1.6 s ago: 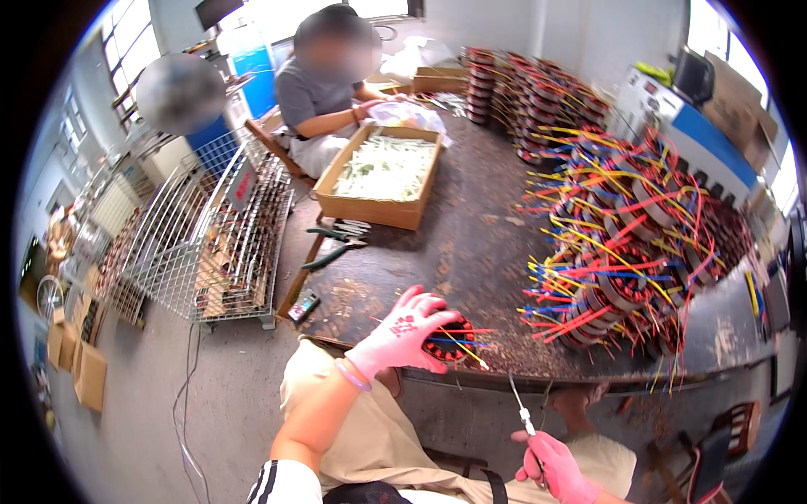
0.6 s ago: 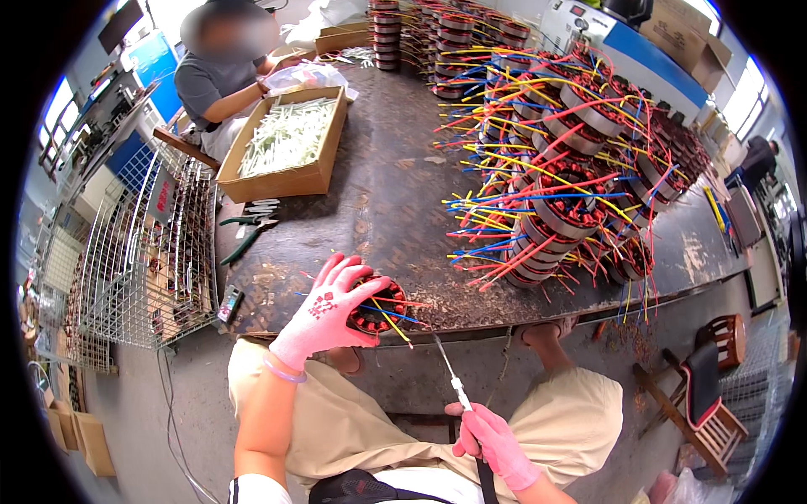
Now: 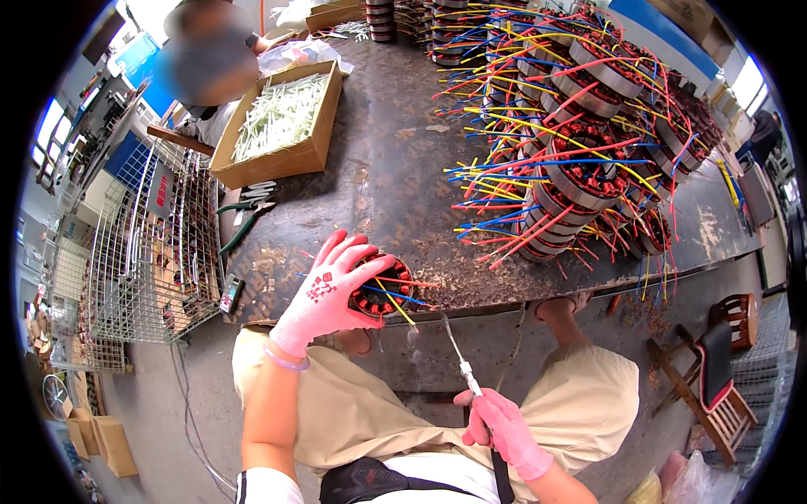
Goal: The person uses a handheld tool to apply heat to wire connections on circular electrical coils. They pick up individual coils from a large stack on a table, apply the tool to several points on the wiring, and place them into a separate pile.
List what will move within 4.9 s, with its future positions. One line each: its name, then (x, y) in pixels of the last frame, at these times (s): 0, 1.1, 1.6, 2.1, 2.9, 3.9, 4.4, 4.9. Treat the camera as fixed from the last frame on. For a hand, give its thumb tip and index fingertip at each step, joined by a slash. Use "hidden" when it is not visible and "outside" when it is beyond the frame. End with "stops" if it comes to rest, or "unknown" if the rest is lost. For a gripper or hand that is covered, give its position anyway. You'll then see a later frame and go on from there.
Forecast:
metal gas torch: (470, 379) (459, 376) stops
right hand: (478, 399)/(457, 399) (467, 400)/(446, 399) stops

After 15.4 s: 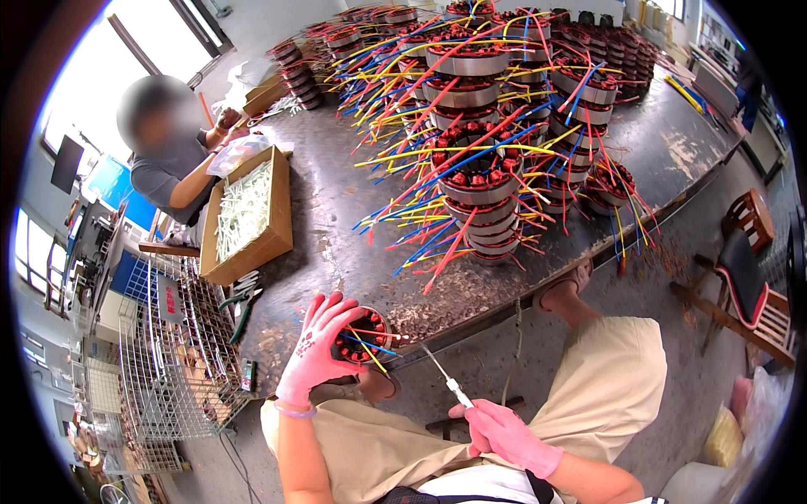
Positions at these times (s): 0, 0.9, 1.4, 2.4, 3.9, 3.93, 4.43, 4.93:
metal gas torch: (456, 391) (646, 345) (655, 317) (607, 354) (594, 359) stops
round stator coil with colored leads: (362, 336) (331, 310) (338, 226) stops
left hand: (363, 370)/(362, 312) (355, 342)/(318, 285) (363, 238)/(331, 215) (580, 361)/(592, 361) (567, 352)/(576, 339) stops
right hand: (471, 412)/(451, 416) (647, 371)/(624, 367) (656, 348)/(643, 369) (621, 379)/(583, 378) (607, 383)/(567, 377) stops

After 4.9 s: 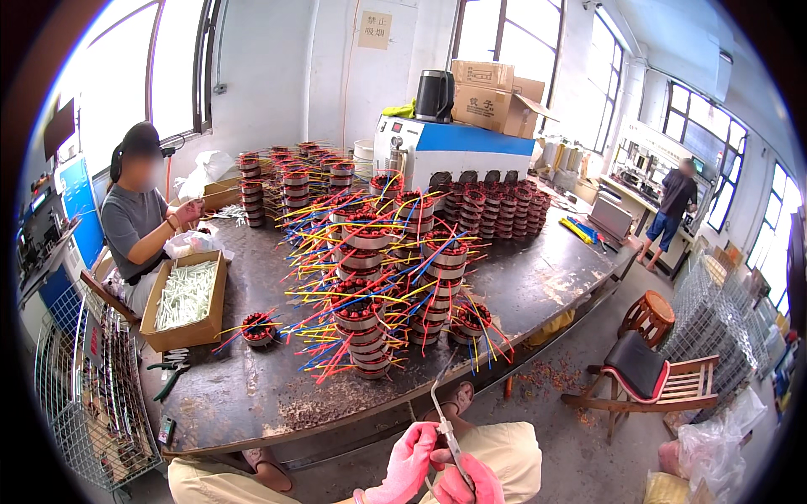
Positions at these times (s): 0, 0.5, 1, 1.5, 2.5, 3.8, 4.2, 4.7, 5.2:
metal gas torch: (449, 437) (468, 428) (475, 424) (481, 427) (352, 465) (341, 474) stops
round stator coil with colored leads: (358, 311) (358, 311) (361, 311) (357, 306) (253, 411) (259, 411) stops
left hand: (424, 432)/(435, 429) (379, 362)/(365, 328) (375, 334)/(351, 269) (372, 335)/(346, 268) (272, 432)/(244, 384) (269, 436)/(249, 386) stops
right hand: (465, 454)/(431, 452) (481, 445)/(450, 442) (484, 438)/(456, 435) (489, 442)/(460, 439) (365, 476)/(352, 484) (350, 488)/(339, 492) stops

